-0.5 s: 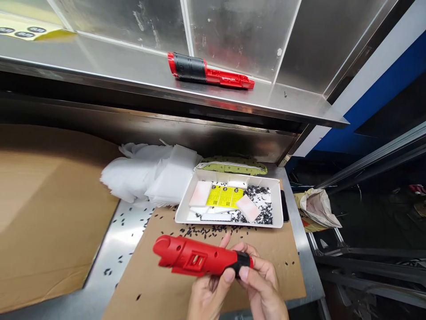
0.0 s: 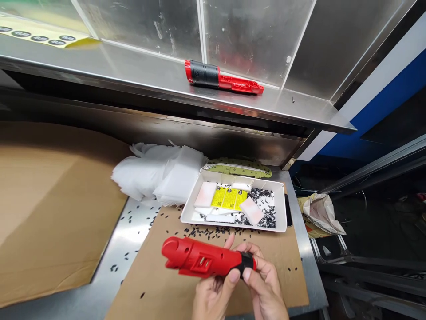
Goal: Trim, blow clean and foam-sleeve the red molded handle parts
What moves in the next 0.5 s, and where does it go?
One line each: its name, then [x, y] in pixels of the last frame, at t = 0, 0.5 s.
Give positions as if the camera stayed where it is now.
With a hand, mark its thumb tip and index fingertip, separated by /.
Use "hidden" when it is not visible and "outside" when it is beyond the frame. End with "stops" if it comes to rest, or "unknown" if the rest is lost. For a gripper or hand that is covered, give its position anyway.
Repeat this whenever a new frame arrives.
right hand: [245, 270]/[234, 258] [241, 262]/[231, 255]

